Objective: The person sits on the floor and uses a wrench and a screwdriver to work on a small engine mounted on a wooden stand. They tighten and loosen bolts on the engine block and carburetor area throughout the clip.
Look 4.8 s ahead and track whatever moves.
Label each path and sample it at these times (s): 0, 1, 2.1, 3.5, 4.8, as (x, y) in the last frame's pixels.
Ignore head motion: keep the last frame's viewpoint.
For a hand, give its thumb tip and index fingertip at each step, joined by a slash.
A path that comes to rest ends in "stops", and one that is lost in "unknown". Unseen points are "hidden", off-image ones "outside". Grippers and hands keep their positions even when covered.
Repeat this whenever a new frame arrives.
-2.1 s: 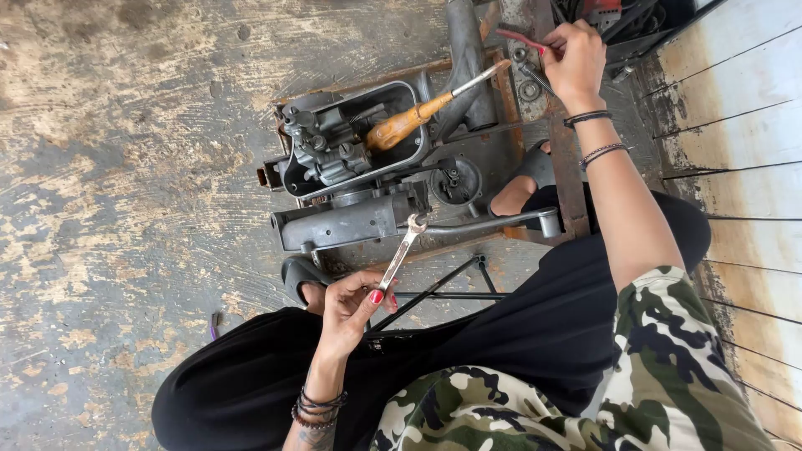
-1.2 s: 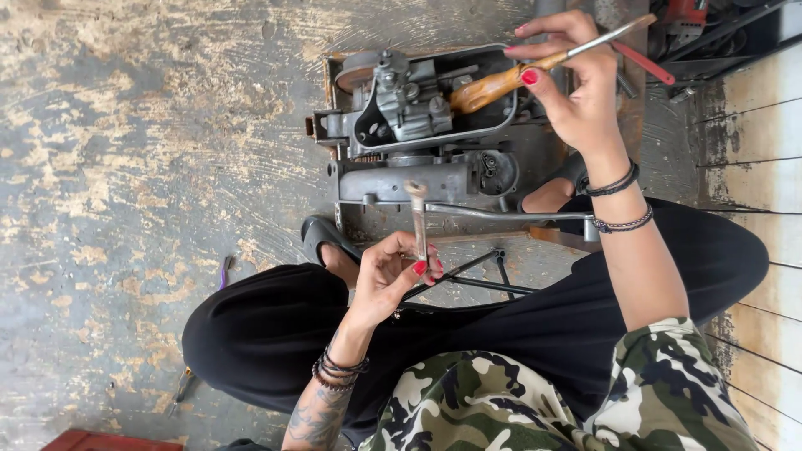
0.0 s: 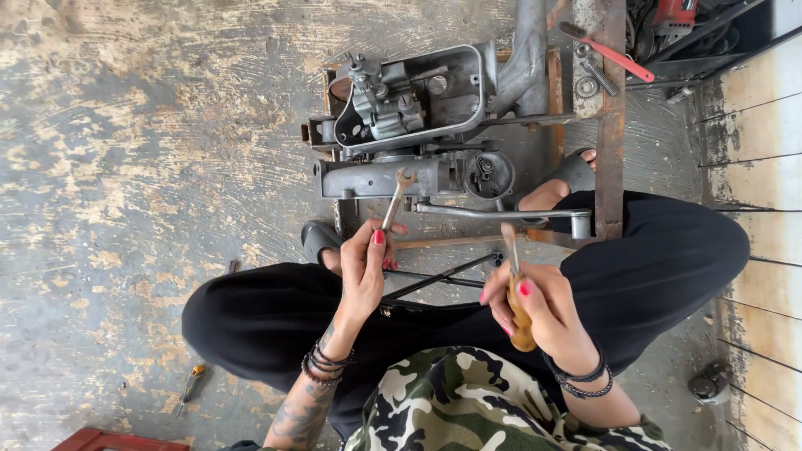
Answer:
silver combination wrench: (391, 214) (416, 184) (398, 220) (422, 195) (424, 195)
large wooden-handled screwdriver: (516, 288) (474, 253) (656, 295) (488, 284) (477, 270)
left hand: (375, 231)/(403, 232) (407, 196)/(408, 187) (392, 249)/(385, 246) (410, 203)/(403, 203) (407, 206)/(405, 208)
right hand: (521, 281)/(482, 299) (459, 233)/(456, 201) (709, 271)/(677, 266) (473, 255)/(473, 244) (463, 218)/(457, 214)

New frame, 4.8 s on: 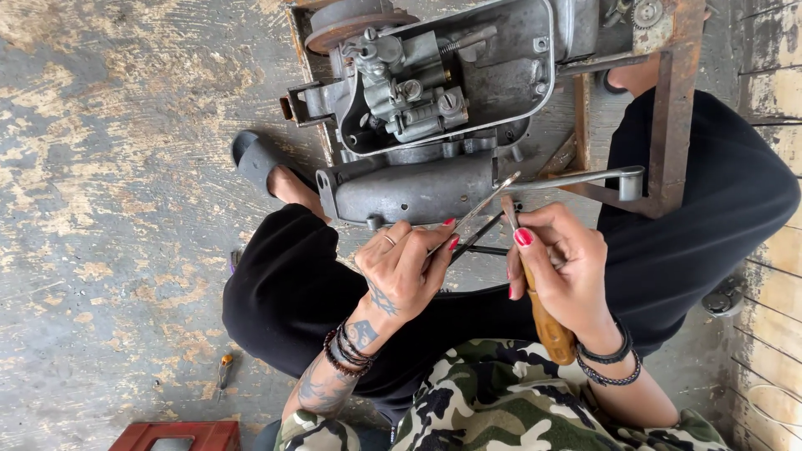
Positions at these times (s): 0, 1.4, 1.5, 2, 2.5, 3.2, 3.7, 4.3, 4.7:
large wooden-handled screwdriver: (533, 282) (535, 285) (537, 283) (521, 286) (524, 280) (517, 286) (504, 295) (516, 288) (524, 284)
left hand: (451, 233)/(449, 236) (451, 234)/(445, 238) (451, 234)/(445, 238) (449, 232)/(443, 238) (449, 235)/(442, 237) (446, 234)/(442, 236) (446, 235)/(444, 230) (460, 242)/(457, 220) (451, 239)/(454, 226)
right hand: (521, 235)/(511, 228) (515, 239)/(508, 229) (519, 237)/(517, 227) (498, 240)/(495, 231) (506, 235)/(504, 228) (490, 242)/(488, 237) (474, 251)/(471, 250) (501, 239)/(504, 213) (504, 236)/(498, 211)

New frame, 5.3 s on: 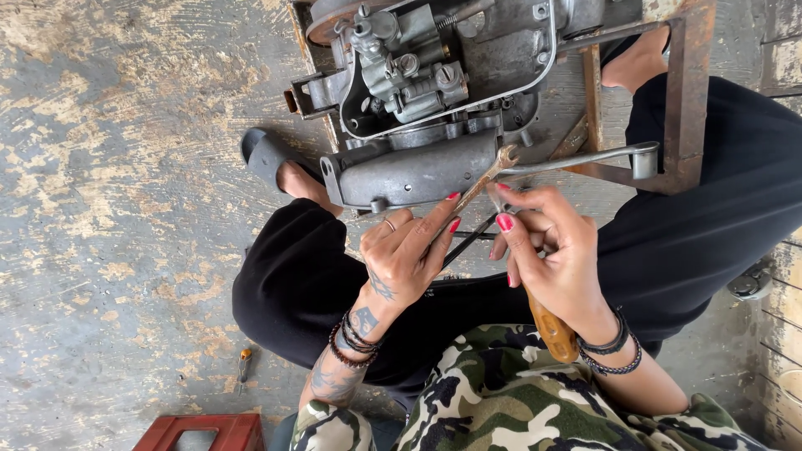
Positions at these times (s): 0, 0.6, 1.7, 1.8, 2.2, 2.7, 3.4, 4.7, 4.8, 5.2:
large wooden-handled screwdriver: (526, 276) (523, 280) (533, 268) (537, 265) (539, 270) (536, 275) (536, 276) (530, 268) (546, 263) (665, 234)
right hand: (505, 219)/(496, 194) (496, 229)/(486, 205) (507, 218)/(493, 195) (510, 217)/(496, 193) (515, 220)/(502, 205) (512, 225)/(500, 208) (513, 231)/(498, 213) (507, 219)/(500, 205) (529, 212)/(523, 194) (692, 184)/(671, 188)

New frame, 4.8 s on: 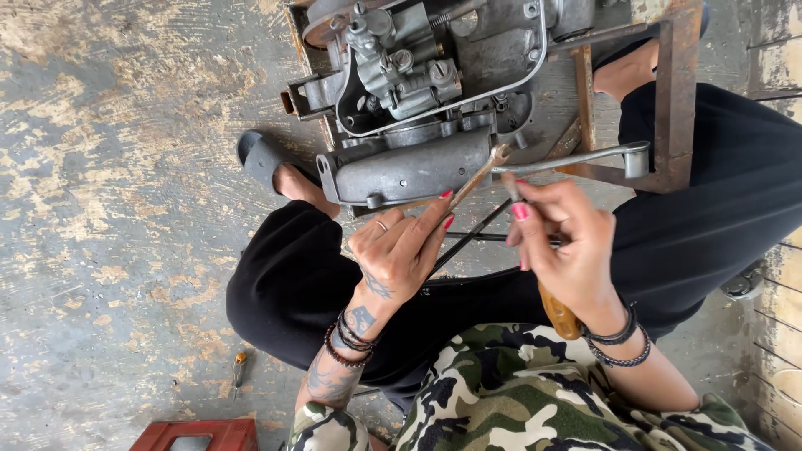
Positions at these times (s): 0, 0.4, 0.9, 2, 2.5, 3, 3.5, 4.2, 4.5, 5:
silver combination wrench: (460, 195) (458, 205) (469, 244) (478, 210) (456, 218) (451, 221) (454, 221) (551, 222) (537, 222) (514, 221)
large wooden-handled screwdriver: (538, 257) (658, 231) (784, 156) (658, 90) (550, 91) (556, 97) (528, 86) (615, 208) (565, 208) (585, 189)
left hand: (445, 213)/(447, 200) (444, 218)/(443, 208) (458, 263)/(463, 257) (497, 221)/(486, 208) (480, 226)/(469, 217) (474, 230)/(463, 219) (475, 230)/(465, 221) (560, 226)/(567, 228) (572, 229)/(584, 232) (528, 231)/(534, 238)
right hand: (520, 208)/(515, 190) (679, 179)/(659, 184) outside (753, 60)/(729, 57) (617, 82)/(603, 82) (620, 82)/(604, 83) (587, 85)/(575, 85) (620, 158)/(618, 157) (589, 177)/(578, 150) (671, 194)/(647, 175)

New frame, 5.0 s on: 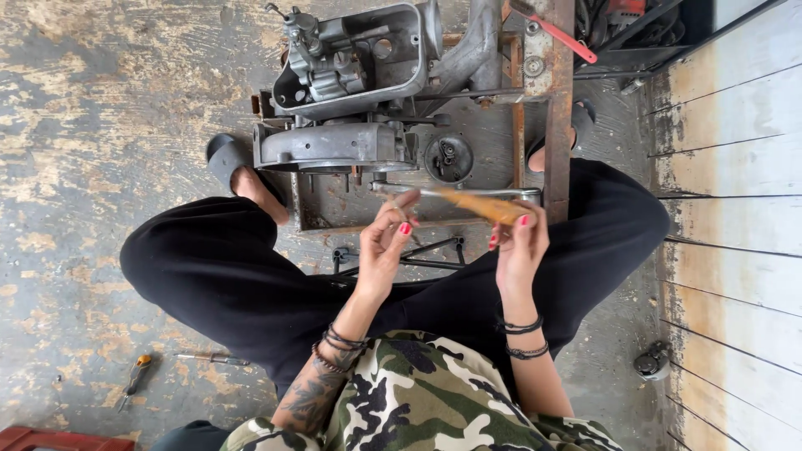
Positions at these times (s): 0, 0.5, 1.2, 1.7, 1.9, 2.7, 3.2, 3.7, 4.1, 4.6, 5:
silver combination wrench: (400, 213) (362, 223) (353, 220) (352, 220) (353, 221) (356, 222) (355, 226) (414, 205) (484, 215) (446, 198) (409, 126)
large wooden-handled screwdriver: (464, 200) (446, 136) (454, 122) (456, 129) (435, 127) (424, 127) stops
left hand: (410, 223)/(415, 231) (372, 227)/(378, 238) (363, 226)/(372, 233) (360, 226)/(369, 233) (364, 227)/(372, 234) (363, 229)/(372, 234) (372, 232)/(375, 237) (420, 209)/(416, 210) (358, 109)/(307, 0) (345, 90)/outside (347, 87)/outside
right hand: (528, 214)/(518, 202) (514, 135)/(497, 149) (537, 119)/(516, 130) (529, 124)/(515, 125) (491, 119)/(480, 119) (441, 118)/(448, 114) (447, 148)/(460, 130) (430, 225)/(418, 198) (481, 213)/(475, 205) (471, 178)/(461, 194) (418, 133)/(399, 103)

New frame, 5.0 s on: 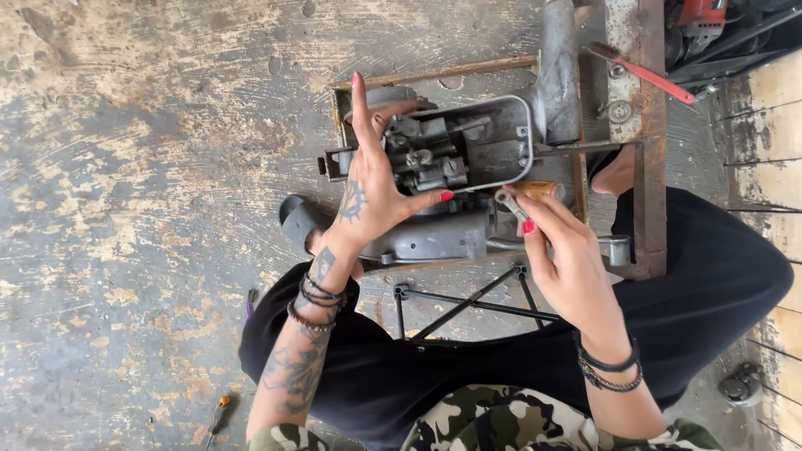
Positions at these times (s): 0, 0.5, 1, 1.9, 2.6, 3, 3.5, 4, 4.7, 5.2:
silver combination wrench: (523, 218) (488, 204) (485, 205) (485, 223) (471, 117) (526, 128) (660, 169) (587, 324) (515, 301) (513, 301)
gray metal carburetor: (426, 154) (430, 154) (435, 152) (436, 152) (438, 152) (439, 152) (427, 148) (436, 236) (443, 240) (441, 240)
left hand: (459, 187)/(354, 83) (441, 199)/(386, 97) (438, 197)/(402, 107) (439, 195)/(403, 111) (436, 199)/(400, 111) (435, 199)/(402, 114) (426, 185)/(393, 108) (444, 280)/(418, 197) (461, 288)/(441, 213) (465, 294)/(435, 209)
right hand: (533, 226)/(510, 195) (488, 212)/(488, 197) (484, 212)/(481, 205) (492, 238)/(472, 205) (461, 103)/(465, 105) (537, 98)/(545, 91) (691, 156)/(670, 158) (572, 316)/(632, 341) (528, 316)/(522, 284) (526, 306)/(503, 295)

